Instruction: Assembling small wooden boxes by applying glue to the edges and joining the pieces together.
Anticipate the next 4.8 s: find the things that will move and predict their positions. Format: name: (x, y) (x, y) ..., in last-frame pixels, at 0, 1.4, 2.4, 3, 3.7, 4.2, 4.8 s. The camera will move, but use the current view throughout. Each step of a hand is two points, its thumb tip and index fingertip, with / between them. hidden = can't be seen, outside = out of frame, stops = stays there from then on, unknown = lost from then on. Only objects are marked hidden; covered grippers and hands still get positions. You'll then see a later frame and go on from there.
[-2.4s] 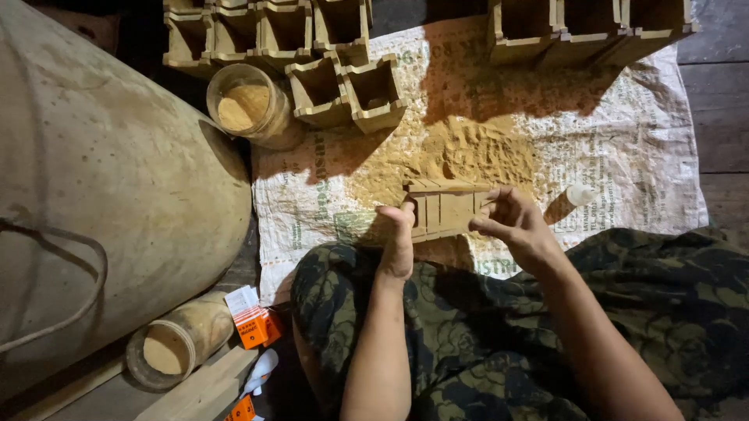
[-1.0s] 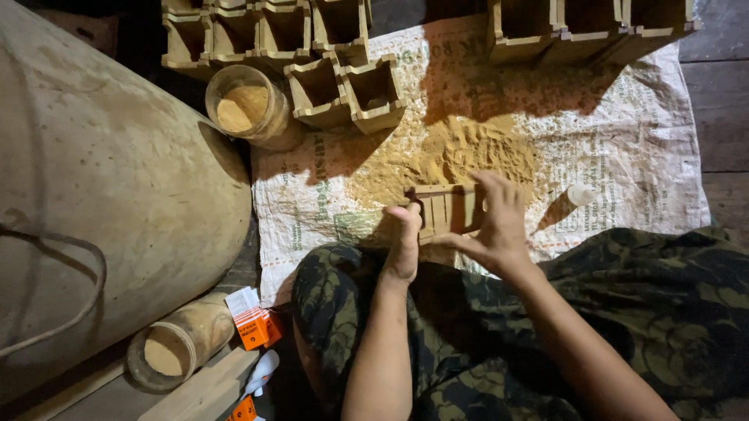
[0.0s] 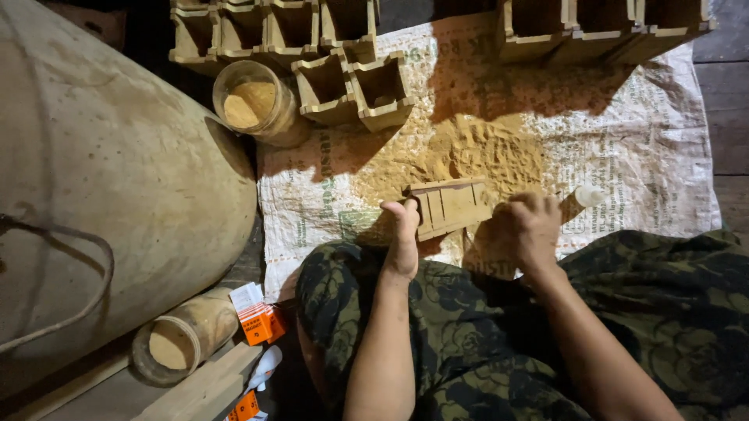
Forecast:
left hand: (382, 201)/(421, 184) (391, 187)/(448, 194) (389, 204)/(426, 210) (410, 204)/(442, 223) (401, 203)/(434, 228) (383, 220)/(414, 195) (387, 223)/(416, 198)
right hand: (500, 221)/(505, 214) (499, 204)/(503, 189) (490, 205)/(496, 211) (437, 233)/(458, 208) (464, 202)/(486, 192) (483, 215)/(499, 193) (467, 230)/(493, 191)

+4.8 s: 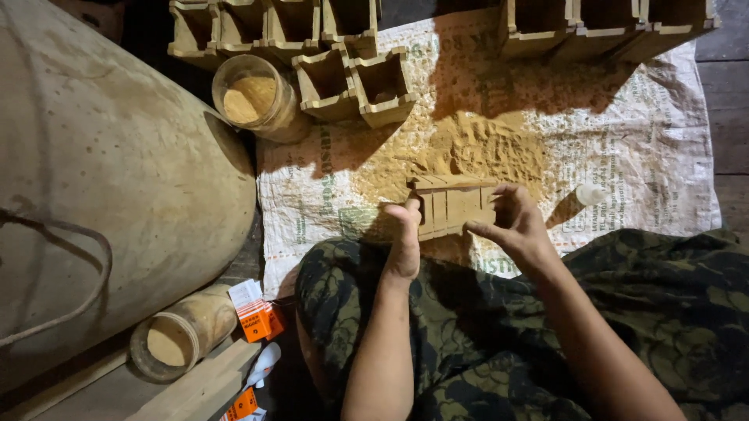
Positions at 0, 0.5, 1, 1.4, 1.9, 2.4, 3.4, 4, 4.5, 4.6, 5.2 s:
small grooved wooden box: (454, 206) (457, 208) (461, 210) (468, 215) (447, 205) (446, 201) (454, 200) stops
small white glue bottle: (586, 195) (586, 195) (586, 195) (586, 195) (591, 199) (502, 235) (456, 260) stops
left hand: (386, 222)/(416, 197) (395, 211)/(425, 196) (425, 219)/(441, 206) (412, 214)/(453, 216) (382, 205)/(421, 178) (382, 212)/(411, 191) (388, 205)/(420, 187) (389, 208)/(423, 191) (387, 203)/(426, 187) (384, 201)/(427, 187) (390, 210)/(431, 202)
right hand: (467, 229)/(493, 190) (467, 230)/(511, 173) (435, 240)/(472, 177) (481, 196)/(511, 176) (564, 198)/(600, 186) (488, 244)/(506, 223) (465, 258)/(459, 251) (462, 259)/(456, 254) (461, 265)/(455, 259) stops

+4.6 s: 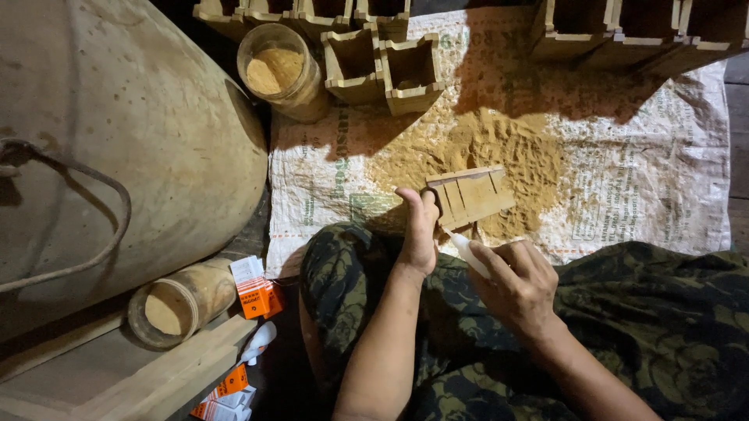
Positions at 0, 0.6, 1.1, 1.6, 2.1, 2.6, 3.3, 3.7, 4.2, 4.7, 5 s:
small white glue bottle: (469, 254) (473, 254) (479, 252) (486, 251) (495, 249) (503, 246) (515, 241) (522, 241) (529, 238) (538, 233) (492, 250)
left hand: (401, 190)/(444, 180) (403, 200)/(443, 196) (401, 196)/(439, 206) (397, 182)/(455, 191) (401, 200)/(441, 191) (397, 195)/(436, 181) (396, 197)/(433, 183) (398, 207)/(431, 195) (399, 208)/(432, 195) (394, 203)/(440, 185) (394, 199)/(446, 199)
right hand: (477, 260)/(473, 251) (481, 260)/(477, 253) (481, 259)/(483, 250) (489, 255)/(490, 248) (496, 250)/(498, 246) (506, 247)/(508, 243) (516, 240)/(520, 240) (519, 237)/(526, 238) (530, 236)/(534, 237) (538, 232)/(543, 232) (500, 251)/(496, 248)

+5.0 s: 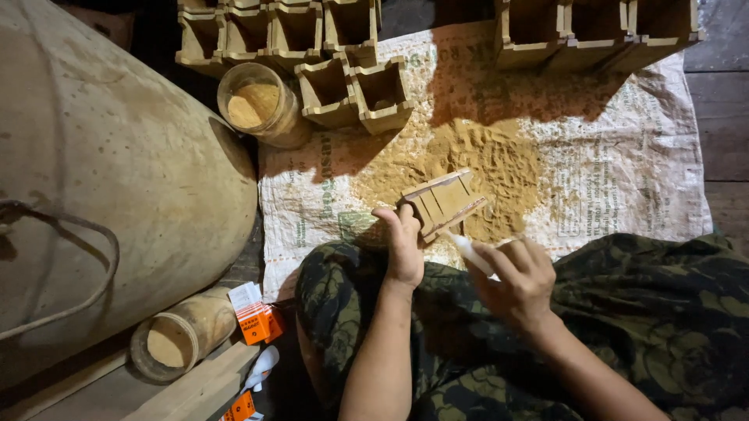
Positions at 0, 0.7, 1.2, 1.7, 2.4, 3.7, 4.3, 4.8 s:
small grooved wooden box: (444, 203) (445, 205) (442, 206) (406, 187) (433, 193) (406, 192) (430, 185) (439, 186)
small white glue bottle: (473, 254) (479, 252) (529, 218) (586, 207) (592, 188) (582, 181) stops
left hand: (377, 213)/(427, 208) (376, 213)/(424, 190) (374, 219)/(409, 197) (429, 242)/(410, 192) (429, 229)/(421, 240) (388, 210)/(393, 209) (414, 205)/(414, 213) (424, 206)/(424, 212)
right hand: (481, 254)/(476, 252) (483, 254)/(481, 246) (524, 226)/(538, 218) (576, 211)/(589, 209) (587, 195)/(598, 179) (468, 180)/(477, 142) (493, 193)/(496, 183) (482, 199)/(483, 180)

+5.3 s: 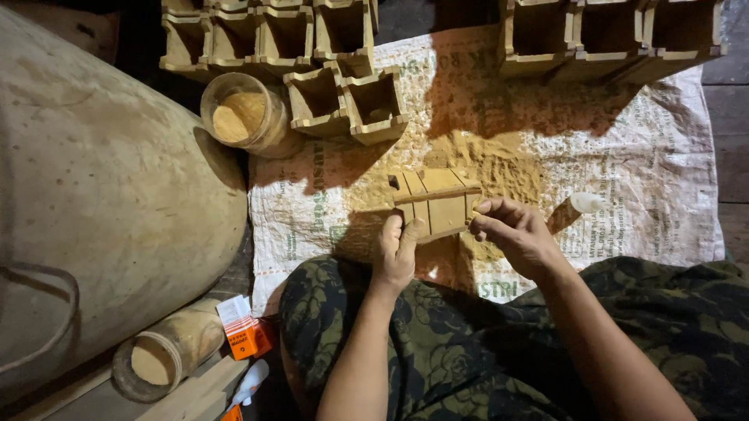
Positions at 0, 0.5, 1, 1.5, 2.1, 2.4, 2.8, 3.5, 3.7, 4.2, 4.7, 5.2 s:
left hand: (415, 227)/(416, 231) (418, 227)/(416, 234) (424, 228)/(420, 239) (418, 224)/(420, 235) (415, 217)/(416, 231) (420, 220)/(421, 227) (409, 222)/(411, 219) (408, 221)/(405, 205) (393, 215)/(391, 205) (383, 215)/(390, 191) (401, 218)/(412, 194) (393, 216)/(407, 185)
right hand: (477, 221)/(481, 210) (470, 231)/(481, 213) (482, 232)/(483, 213) (479, 226)/(481, 211) (464, 243)/(488, 205) (442, 256)/(443, 227) (471, 239)/(478, 211) (438, 262)/(443, 230) (456, 247)/(460, 228) (472, 220)/(475, 223) (462, 225)/(458, 232) (428, 261)/(426, 241)

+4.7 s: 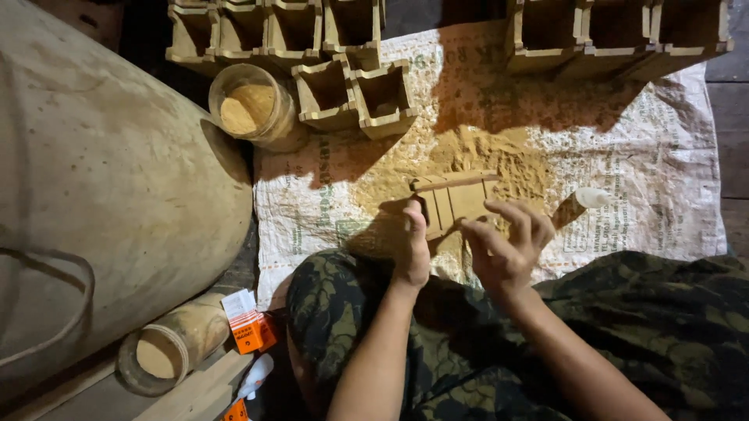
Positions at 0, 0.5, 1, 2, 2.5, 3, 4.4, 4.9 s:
left hand: (408, 211)/(418, 187) (403, 207)/(415, 177) (400, 216)/(414, 190) (406, 213)/(463, 198) (381, 215)/(410, 185) (386, 225)/(410, 197) stops
right hand: (470, 217)/(466, 224) (437, 253)/(436, 233) (443, 249)/(448, 219) (437, 234)/(463, 175) (501, 220)/(502, 214) (502, 216)/(504, 215) (464, 245)/(466, 217) (458, 252)/(456, 235)

